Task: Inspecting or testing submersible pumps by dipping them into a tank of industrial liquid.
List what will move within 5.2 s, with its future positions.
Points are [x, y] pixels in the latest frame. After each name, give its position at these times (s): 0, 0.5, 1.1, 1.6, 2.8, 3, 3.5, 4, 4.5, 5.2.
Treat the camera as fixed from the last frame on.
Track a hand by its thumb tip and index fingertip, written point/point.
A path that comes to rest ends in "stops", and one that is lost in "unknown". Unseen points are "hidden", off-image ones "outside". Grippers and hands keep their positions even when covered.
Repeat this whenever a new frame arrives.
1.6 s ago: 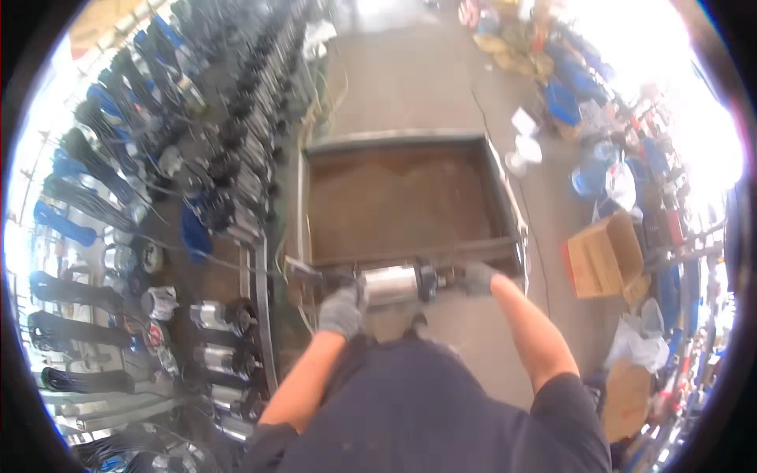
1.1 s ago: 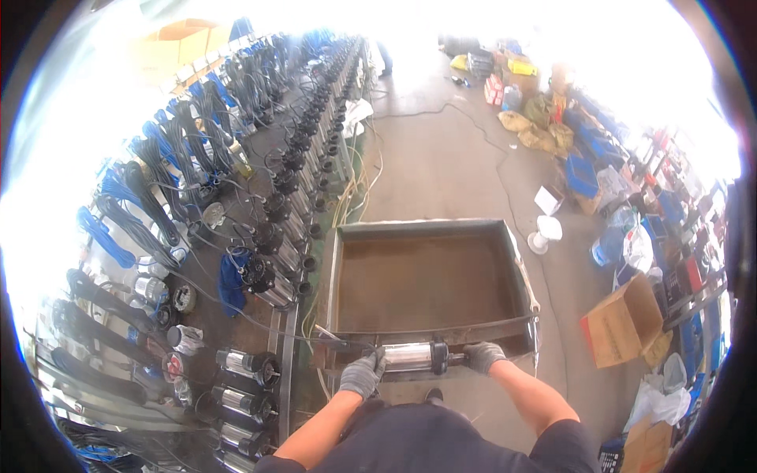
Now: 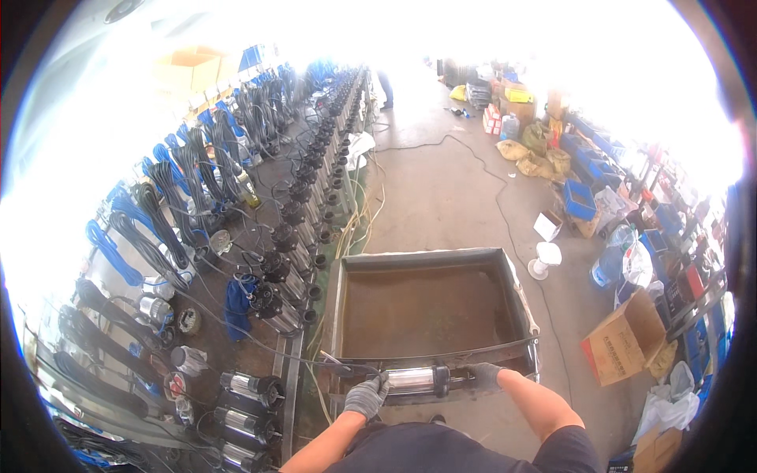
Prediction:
steel and black submersible pump: [410, 381] [411, 381] [410, 381] [405, 381] [478, 363] [475, 362] [415, 381] [445, 369] [464, 369] [463, 369]
small metal socket wrench: [461, 378] [461, 374] [461, 378] [518, 364] hidden hidden hidden hidden hidden hidden
left hand: [387, 384]/[385, 373] [387, 383]/[385, 373] [387, 385]/[384, 373] [318, 370]/[325, 385] [378, 353]/[395, 369] [379, 353]/[396, 371] [294, 359]/[308, 369] [314, 355]/[336, 364] [360, 354]/[379, 367] [359, 354]/[378, 367]
right hand: [464, 385]/[457, 381] [463, 374]/[458, 372] [462, 386]/[458, 385] [514, 375]/[513, 377] [487, 369]/[491, 364] [489, 368]/[492, 363] [446, 374]/[457, 367] [479, 372]/[482, 369] [487, 373]/[487, 370] [486, 373]/[486, 371]

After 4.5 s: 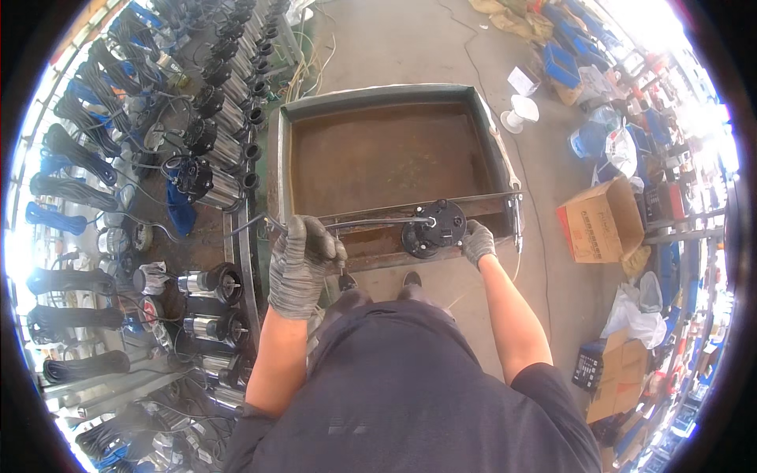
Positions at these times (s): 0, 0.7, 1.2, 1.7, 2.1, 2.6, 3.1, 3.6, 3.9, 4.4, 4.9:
steel and black submersible pump: [435, 229] [434, 229] [355, 238] [215, 253] [197, 244] [204, 247] stops
rectangular metal tank cart: [393, 171] [393, 171] [393, 171] [393, 171] [393, 171] [385, 167] [394, 173] [390, 175] [391, 165] [383, 136] [378, 116]
left hand: [290, 219]/[320, 233] [289, 220]/[319, 233] [223, 248]/[251, 245] [104, 263]/[120, 250] [141, 246]/[148, 240] [170, 249]/[176, 245] [307, 194]/[301, 205] [324, 190]/[316, 203] [322, 170]/[313, 185] [322, 132]/[311, 148] [326, 107]/[314, 122]
right hand: [461, 230]/[461, 227] [461, 230]/[460, 227] [458, 226]/[449, 220] [287, 227]/[283, 222] [215, 232]/[224, 229] [312, 213]/[320, 218] [451, 179]/[455, 181] [446, 173]/[450, 179] [444, 153]/[448, 160] [435, 117]/[441, 126] [429, 91]/[437, 100]

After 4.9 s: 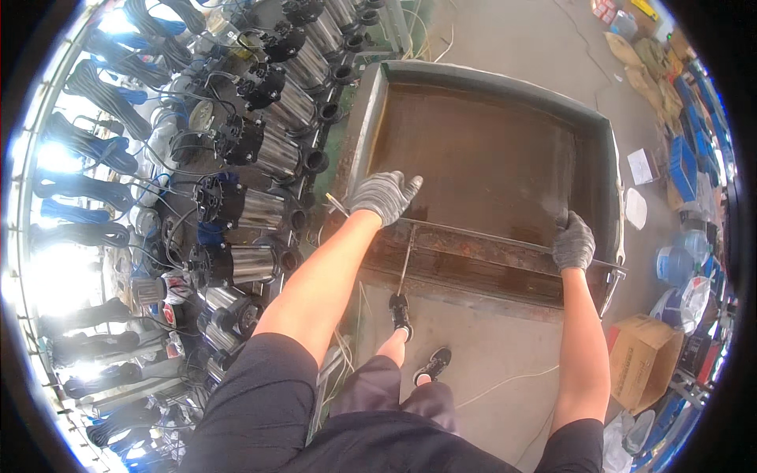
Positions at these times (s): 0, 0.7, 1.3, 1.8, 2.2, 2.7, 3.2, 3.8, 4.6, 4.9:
steel and black submersible pump: [237, 263] [237, 263] [237, 263] [237, 263] [244, 257] [272, 317] [454, 276] [454, 264] [446, 260] [438, 254]
left hand: [418, 180]/[397, 187] [416, 178]/[398, 186] [411, 177]/[394, 184] [209, 260]/[210, 259] [184, 236]/[203, 251] [167, 312]/[212, 336] [352, 250]/[367, 260] [348, 250]/[344, 234] [391, 277]/[381, 247] [405, 276]/[378, 243]
right hand: [562, 211]/[565, 221] [559, 213]/[560, 225] [555, 211]/[556, 226] [556, 207]/[557, 215] [541, 219]/[538, 227] [398, 282]/[402, 268] [505, 286]/[498, 267] [494, 258]/[499, 256] [505, 276]/[517, 267] [591, 310]/[598, 317]

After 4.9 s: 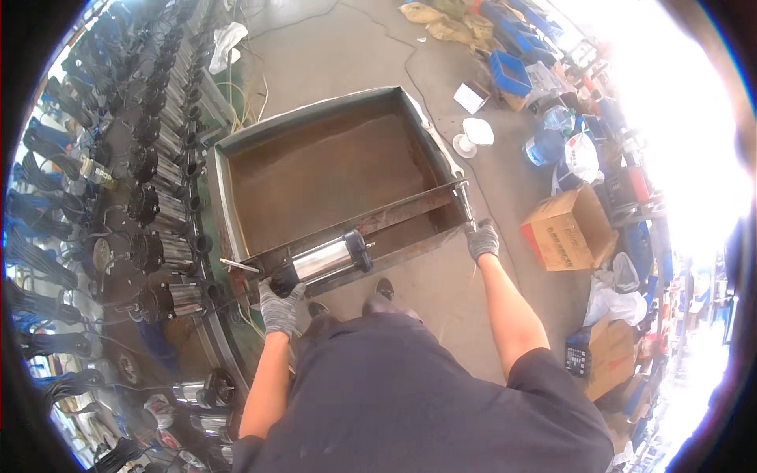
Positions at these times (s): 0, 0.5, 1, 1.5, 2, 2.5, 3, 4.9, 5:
small metal socket wrench: hidden [452, 209] [376, 245] [375, 246] [377, 246] stops
right hand: [464, 223]/[476, 224] [445, 218]/[450, 223] [391, 247]/[384, 240] [385, 247]/[379, 242] [382, 234]/[377, 237] [378, 225]/[382, 252] [383, 233]/[379, 243] [389, 229]/[387, 245] [389, 234]/[391, 248]

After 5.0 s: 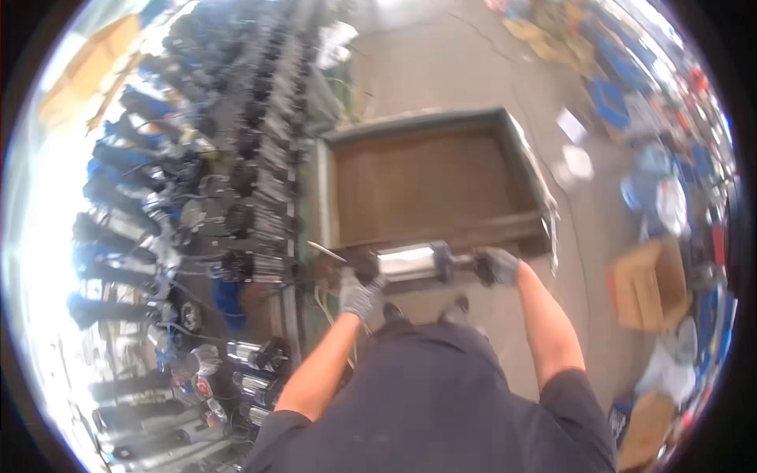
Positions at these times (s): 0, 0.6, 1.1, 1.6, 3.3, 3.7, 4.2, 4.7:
right hand: [474, 251]/[474, 266] [474, 245]/[473, 266] [468, 248]/[472, 267] [472, 245]/[473, 266] [468, 266]/[466, 260] [465, 252]/[467, 264] [466, 254]/[463, 252] [469, 257]/[461, 254]

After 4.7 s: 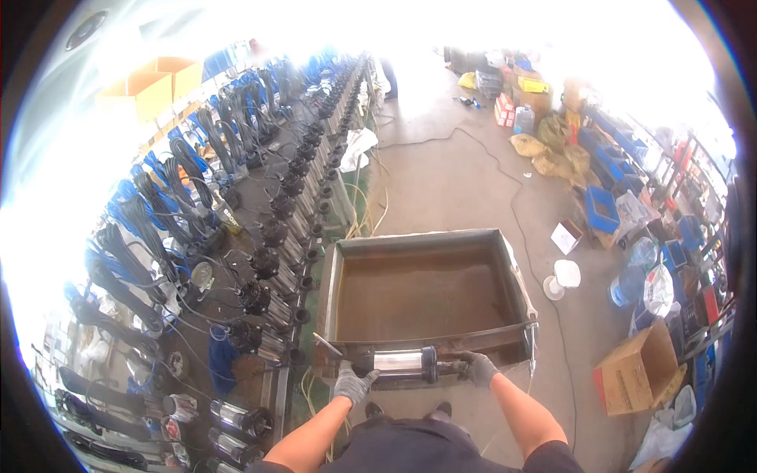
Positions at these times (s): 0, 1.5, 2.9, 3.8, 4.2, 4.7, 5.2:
silver T-handle wrench: [328, 344] [328, 344] [328, 344] [328, 344] [322, 339] [332, 344] [335, 363]
air gun with hose: [532, 343] [520, 332] [475, 388] [536, 347] [529, 343] stops
left hand: [377, 373]/[351, 362] [376, 373]/[349, 361] [376, 377]/[349, 362] [379, 376]/[348, 360] [340, 348]/[329, 348] [328, 334]/[326, 335] [326, 357]/[329, 364]
right hand: [454, 362]/[447, 359] [510, 333]/[512, 330] [469, 354]/[468, 356] [528, 325]/[535, 323] [474, 329]/[479, 328] [430, 336]/[434, 338] [427, 335]/[434, 335]

